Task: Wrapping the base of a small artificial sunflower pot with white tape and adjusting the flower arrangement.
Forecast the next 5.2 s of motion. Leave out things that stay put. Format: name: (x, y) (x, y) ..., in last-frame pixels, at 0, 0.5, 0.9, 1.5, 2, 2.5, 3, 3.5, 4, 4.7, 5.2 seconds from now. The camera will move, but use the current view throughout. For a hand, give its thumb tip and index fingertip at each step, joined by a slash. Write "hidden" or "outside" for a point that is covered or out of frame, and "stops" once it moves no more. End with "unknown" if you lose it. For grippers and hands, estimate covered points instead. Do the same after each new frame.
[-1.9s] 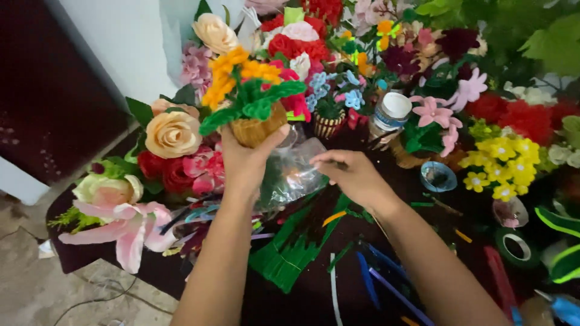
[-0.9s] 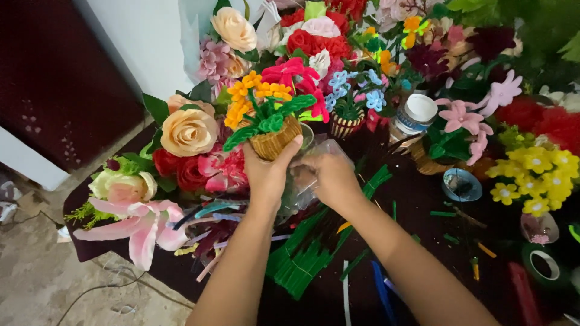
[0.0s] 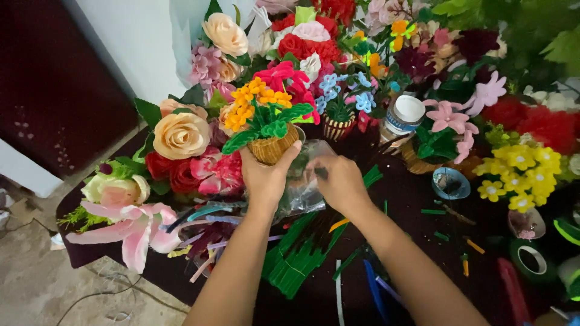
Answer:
small sunflower pot: (267, 125) (266, 125) (266, 126) (348, 131) (395, 175) (392, 179) (383, 175) (382, 175) (378, 173) (377, 178) (383, 182)
clear plastic bag of green bits: (301, 183) (280, 178) stops
left hand: (301, 144)/(257, 133) (301, 145)/(259, 134) (301, 145)/(256, 135) (370, 182)/(356, 179) (414, 213)/(396, 172) (409, 223)/(403, 199) (381, 198)/(379, 196) (373, 196)/(367, 202) (361, 191)/(350, 206) (356, 194)/(354, 210) (359, 193)/(375, 185)
right hand: (311, 178)/(310, 169) (334, 165)/(325, 161) (331, 172)/(324, 166) (412, 191)/(410, 178) (420, 209)/(428, 209) (419, 209)/(417, 200) (422, 201)/(409, 194) (413, 211)/(400, 196) (398, 220)/(391, 206) (399, 221)/(400, 196) (400, 217)/(399, 206)

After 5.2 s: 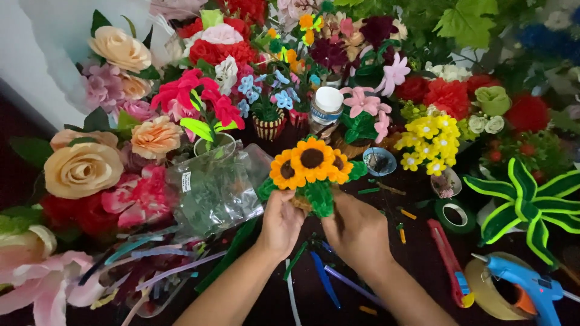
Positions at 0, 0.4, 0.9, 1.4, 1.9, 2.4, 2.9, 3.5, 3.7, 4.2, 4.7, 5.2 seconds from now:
small sunflower pot: (309, 176) (308, 170) (312, 171) (311, 170) (309, 168) (302, 159) (314, 168) (311, 165) (313, 164) (312, 164) (315, 163) (328, 178)
left hand: (290, 191)/(305, 180) (289, 193)/(311, 206) (292, 189)/(308, 193) (292, 188)/(308, 179) (298, 188)/(314, 191) (285, 180)/(306, 184) (300, 184)/(306, 172) (307, 194)/(299, 167) (311, 196)/(298, 166) (312, 200)/(301, 172) (321, 193)/(309, 163) (309, 187)/(316, 164)
right hand: (327, 208)/(326, 196) (317, 212)/(307, 191) (313, 216)/(307, 189) (308, 217)/(310, 191) (310, 214)/(305, 190) (328, 213)/(324, 203) (329, 199)/(325, 188) (329, 202)/(329, 195) (373, 175)/(375, 172) (350, 178)/(350, 170) (323, 205)/(324, 195) (377, 167)/(368, 154)

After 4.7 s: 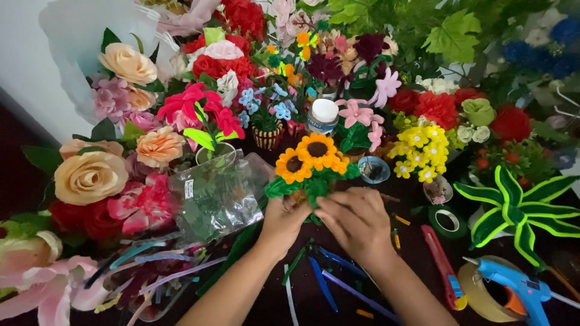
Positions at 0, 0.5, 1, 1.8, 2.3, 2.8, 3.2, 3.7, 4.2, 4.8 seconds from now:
small sunflower pot: (312, 169) (325, 183) (326, 181) (315, 176) (316, 180) (315, 180) (318, 184) (321, 188) (306, 172) (315, 179)
left hand: (318, 198)/(306, 170) (306, 192)/(313, 170) (302, 212)/(300, 188) (327, 217)/(304, 168) (334, 213)/(313, 168) (334, 214)/(316, 170) (332, 227)/(329, 201) (325, 228)/(329, 228) (314, 218)/(315, 205) (333, 205)/(301, 170)
right hand: (319, 208)/(320, 198) (370, 172)/(362, 160) (368, 175)/(362, 157) (357, 186)/(346, 172) (356, 181)/(352, 169) (351, 182)/(350, 170) (374, 172)/(363, 164) (363, 180)/(359, 180) (374, 182)/(372, 157) (321, 199)/(320, 181)

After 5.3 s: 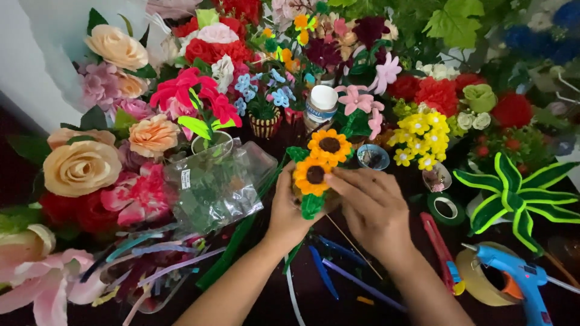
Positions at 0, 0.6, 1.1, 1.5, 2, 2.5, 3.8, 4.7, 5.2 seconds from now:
small sunflower pot: (317, 172) (331, 172) (355, 163) (358, 170) (359, 169) (363, 170) (360, 169) (348, 160) (338, 163)
bundle of green pipe cleaners: (236, 241) (236, 241) (236, 241) (236, 241) (236, 241) (236, 241) (236, 241) (236, 241) (254, 219)
left hand: (334, 197)/(306, 156) (324, 210)/(323, 167) (369, 196)/(337, 149) (361, 207)/(338, 161) (359, 194)/(338, 161) (355, 192)/(331, 157) (339, 189)/(337, 183) (299, 194)/(308, 183) (301, 198)/(291, 185)
right hand: (343, 186)/(326, 179) (323, 223)/(328, 189) (336, 195)/(373, 161) (348, 204)/(362, 176) (346, 203)/(359, 182) (344, 204)/(369, 172) (338, 201)/(366, 170) (323, 184)/(357, 160) (323, 192)/(353, 169)

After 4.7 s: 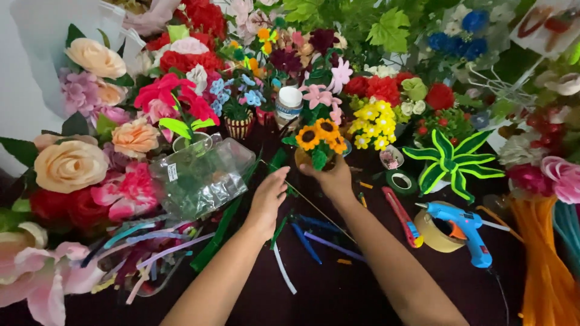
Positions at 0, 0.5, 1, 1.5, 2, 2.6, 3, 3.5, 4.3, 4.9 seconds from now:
small sunflower pot: (317, 145) (310, 151) (310, 154) (310, 154) (307, 152) (324, 126) (327, 131) (311, 145) stops
bundle of green pipe cleaners: (227, 217) (241, 201) (245, 205) (242, 200) (250, 210) stops
left hand: (279, 175)/(286, 168) (281, 183)/(270, 175) (277, 181)/(265, 174) (270, 179)/(257, 171) (289, 191)/(278, 174) (290, 182)/(285, 168) (310, 143)/(300, 137) (300, 156)/(296, 147) (295, 158)/(295, 153) (295, 155)/(295, 149)
right hand: (298, 168)/(325, 147) (299, 178)/(323, 157) (346, 185)/(346, 175) (319, 194)/(325, 182) (294, 175)/(322, 151) (309, 150)/(329, 139) (305, 161)/(329, 144) (305, 176)/(328, 153) (306, 181)/(324, 158) (304, 180)/(322, 154)

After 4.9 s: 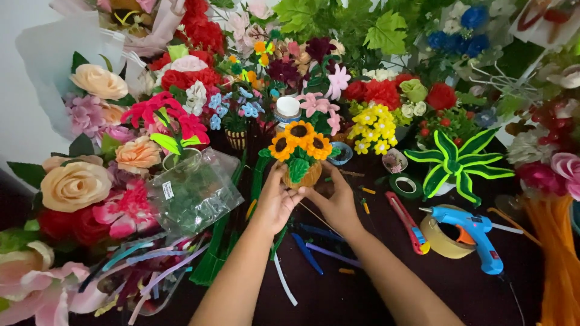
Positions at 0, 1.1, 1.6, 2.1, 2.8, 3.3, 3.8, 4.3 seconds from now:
small sunflower pot: (300, 154) (258, 138) (301, 160) (307, 165) (307, 165) (301, 162) stops
left hand: (288, 164)/(289, 157) (248, 154)/(249, 149) (289, 171)/(290, 163) (296, 174)/(295, 165) (294, 175)/(294, 167) (290, 171)/(292, 163) stops
right hand: (297, 189)/(316, 162) (294, 200)/(295, 192) (316, 172)/(317, 167) (322, 171)/(323, 171) (323, 176)/(319, 178) (311, 182)/(309, 173) (313, 181)/(312, 173) (314, 183)/(314, 169)

